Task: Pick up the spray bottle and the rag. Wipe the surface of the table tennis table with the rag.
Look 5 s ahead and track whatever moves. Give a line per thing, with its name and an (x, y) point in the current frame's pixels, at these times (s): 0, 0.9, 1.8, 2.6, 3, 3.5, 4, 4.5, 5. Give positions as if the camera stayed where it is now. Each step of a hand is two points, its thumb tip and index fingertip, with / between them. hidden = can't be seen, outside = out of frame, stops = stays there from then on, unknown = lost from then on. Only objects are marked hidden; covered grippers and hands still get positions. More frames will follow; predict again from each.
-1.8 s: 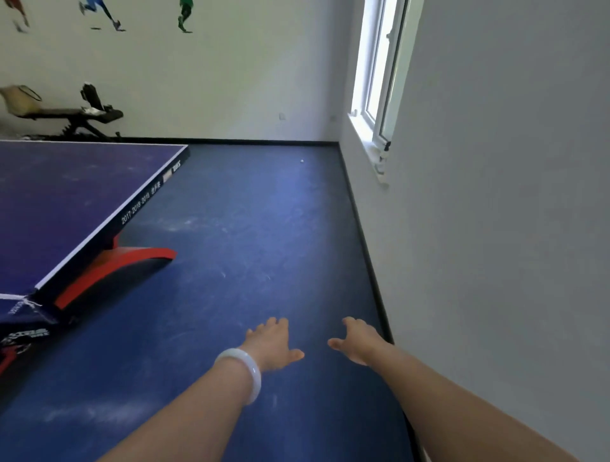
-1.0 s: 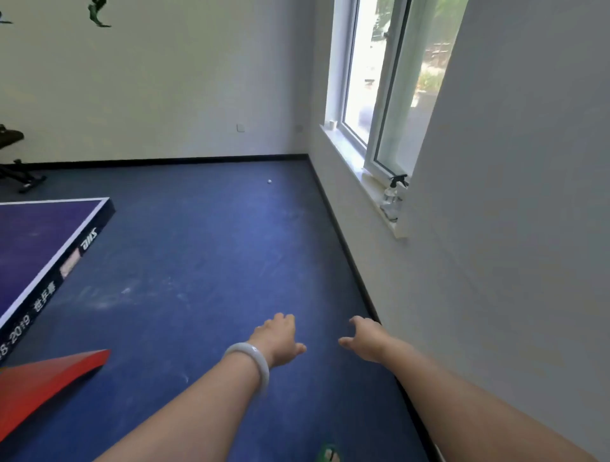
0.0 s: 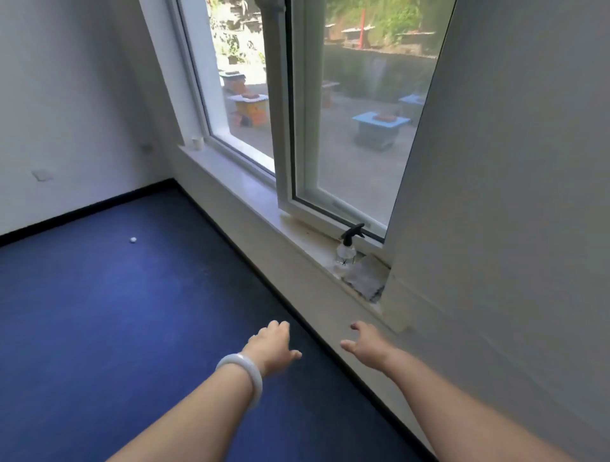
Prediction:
clear spray bottle with black trigger: (346, 251) (346, 251) (347, 248) (295, 273) (231, 311) outside outside hidden hidden
gray rag: (367, 276) (372, 274) (364, 287) (332, 275) (268, 289) (166, 422) outside outside hidden
left hand: (300, 350)/(286, 332) (328, 271)/(321, 263) (359, 244)/(352, 240) (303, 260)/(301, 261) (236, 297)/(233, 276) outside outside unknown
right hand: (342, 342)/(353, 325) (346, 272)/(366, 260) (359, 281)/(364, 272) (325, 274)/(326, 262) (262, 292)/(259, 284) (159, 438)/(149, 422) outside unknown

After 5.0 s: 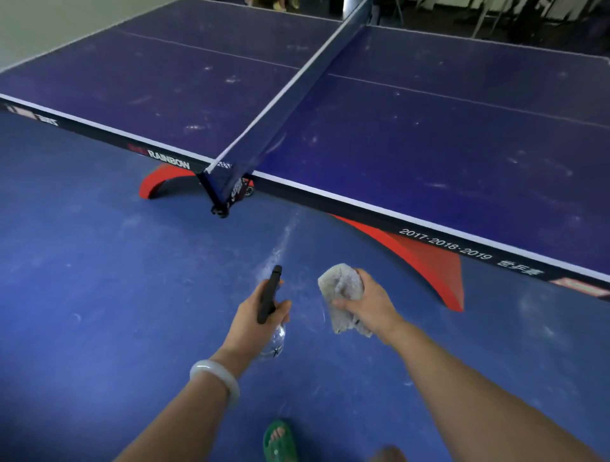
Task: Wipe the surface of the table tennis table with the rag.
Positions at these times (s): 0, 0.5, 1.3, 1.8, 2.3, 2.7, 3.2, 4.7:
clear spray bottle with black trigger: (271, 326) (262, 251) (235, 240) (233, 243) (231, 249) (237, 237) (240, 231) (257, 191)
gray rag: (343, 297) (308, 218) (265, 213) (261, 212) (258, 205) (260, 202) (263, 200) (283, 168)
left hand: (288, 302)/(284, 284) (274, 231)/(268, 218) (245, 224)/(241, 215) (250, 224)/(242, 217) (250, 235)/(244, 228) (255, 222)/(248, 216) (258, 216)/(247, 211) (265, 176)/(252, 173)
right hand: (333, 301)/(341, 280) (308, 206)/(303, 201) (261, 206)/(259, 197) (257, 207)/(255, 200) (257, 200)/(253, 194) (258, 198)/(254, 192) (261, 196)/(258, 189) (272, 176)/(268, 164)

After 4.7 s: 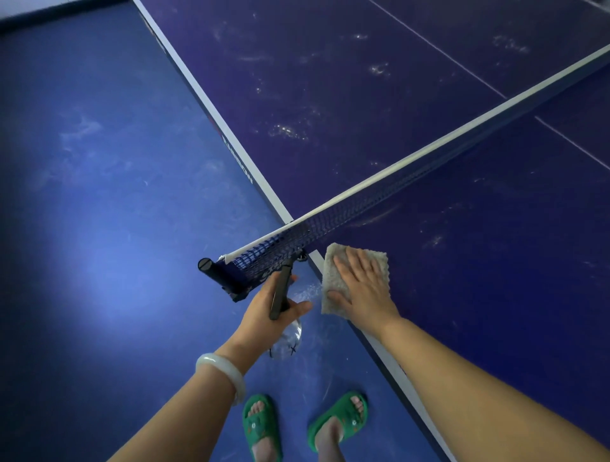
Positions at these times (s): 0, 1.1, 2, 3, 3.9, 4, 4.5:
clear spray bottle with black trigger: (284, 320) (290, 311) (295, 313) (354, 252) (346, 253) stops
gray rag: (355, 279) (340, 233) (379, 272) (422, 291) (404, 290) (403, 289) (422, 306)
left hand: (309, 302)/(297, 281) (314, 295)/(300, 273) (318, 297)/(305, 274) (380, 241)/(366, 214) (342, 285)/(323, 252) (336, 299)/(330, 290) (442, 314)/(441, 295)
right hand: (329, 287)/(339, 253) (315, 238)/(332, 234) (355, 277)/(366, 249) (396, 293)/(413, 266) (410, 287)/(423, 259) (411, 297)/(421, 268) (462, 306)/(461, 304)

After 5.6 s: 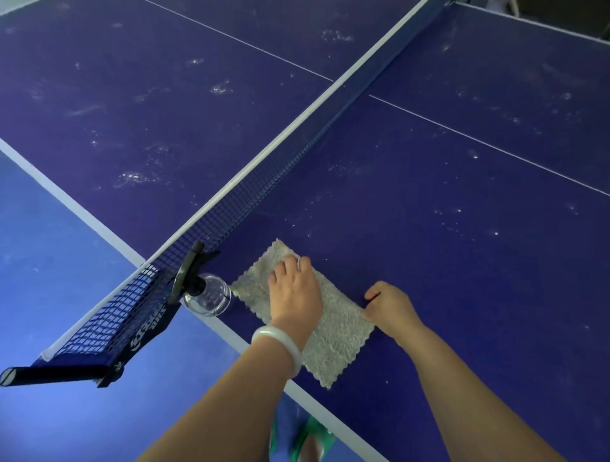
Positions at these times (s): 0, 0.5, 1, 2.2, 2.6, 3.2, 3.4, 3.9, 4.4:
gray rag: (304, 313) (291, 300) (276, 262) (289, 248) (332, 250) (336, 226) (310, 217) (344, 199) (336, 240)
left hand: (309, 277)/(303, 258) (318, 285)/(298, 258) (288, 231)/(261, 219) (304, 219)/(288, 202) (361, 241)/(358, 217) (360, 215)/(363, 196) (325, 197)/(316, 177) (370, 190)/(375, 174) (364, 236)/(370, 213)
right hand: (362, 311)/(366, 298) (371, 244)/(380, 225) (372, 231)/(379, 217) (380, 226)/(389, 210) (392, 204)/(402, 194) (394, 204)/(402, 197) (393, 203)/(402, 196) (396, 203)/(406, 191) (394, 205)/(405, 192)

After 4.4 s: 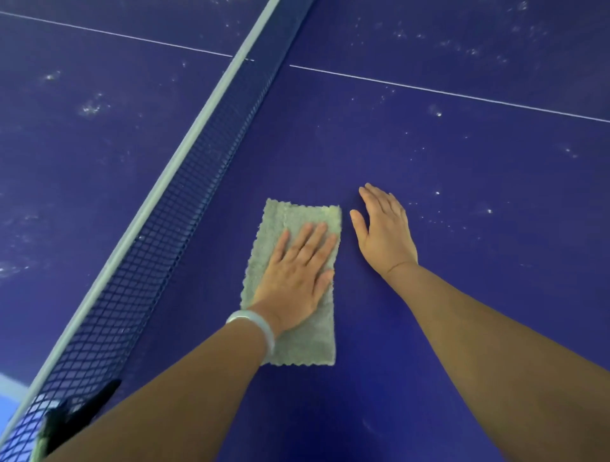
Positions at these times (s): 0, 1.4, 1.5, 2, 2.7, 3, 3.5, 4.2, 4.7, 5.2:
gray rag: (294, 283) (317, 418) outside outside (417, 435) (359, 401) (330, 389) (276, 337) (256, 242) (257, 222)
left hand: (327, 267)/(327, 232) (345, 385)/(320, 341) (418, 437)/(394, 380) (414, 446)/(392, 387) (473, 447)/(484, 396) (399, 383)/(387, 334) (363, 366)/(350, 321) (292, 299)/(266, 270) (264, 205)/(238, 185) (269, 191)/(251, 168)
right hand: (355, 211)/(365, 188) (370, 281)/(370, 251) (370, 281)/(370, 252) (372, 284)/(370, 254) (376, 279)/(368, 256) (485, 299)/(482, 271) (512, 335)/(514, 304) (367, 232)/(372, 208) (354, 203)/(361, 185) (356, 188)/(365, 175)

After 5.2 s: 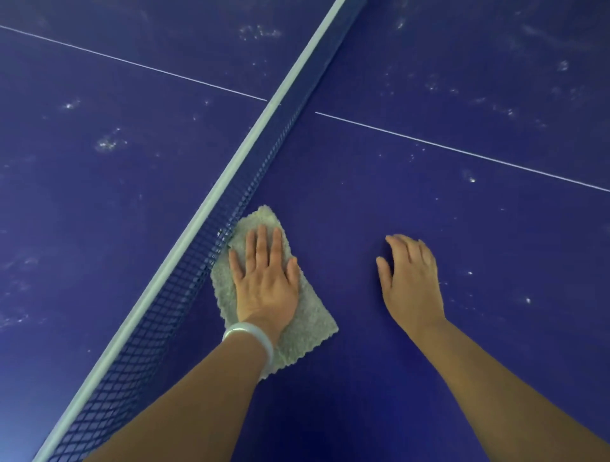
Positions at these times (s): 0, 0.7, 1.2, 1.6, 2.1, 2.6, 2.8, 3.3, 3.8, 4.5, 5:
gray rag: (272, 289) (309, 210) (371, 198) (391, 162) (347, 188) (395, 251) (387, 252) (390, 262) (375, 278) (373, 332) (450, 451)
left hand: (288, 256)/(270, 227) (339, 195)/(339, 168) (400, 204)/(414, 183) (424, 159)/(432, 140) (381, 179)/(384, 158) (427, 262)/(445, 238) (426, 236)/(414, 205) (428, 243)/(419, 213) (409, 262)/(404, 230) (406, 303)/(390, 266) (356, 323)/(342, 288)
right hand: (382, 259)/(391, 242) (393, 224)/(406, 209) (398, 222)/(414, 207) (394, 222)/(409, 208) (500, 285)/(519, 272) (517, 336)/(549, 326) (521, 336)/(552, 322) (520, 337)/(554, 323) (524, 337)/(553, 322) (520, 336)/(554, 322) (481, 386)/(507, 345)

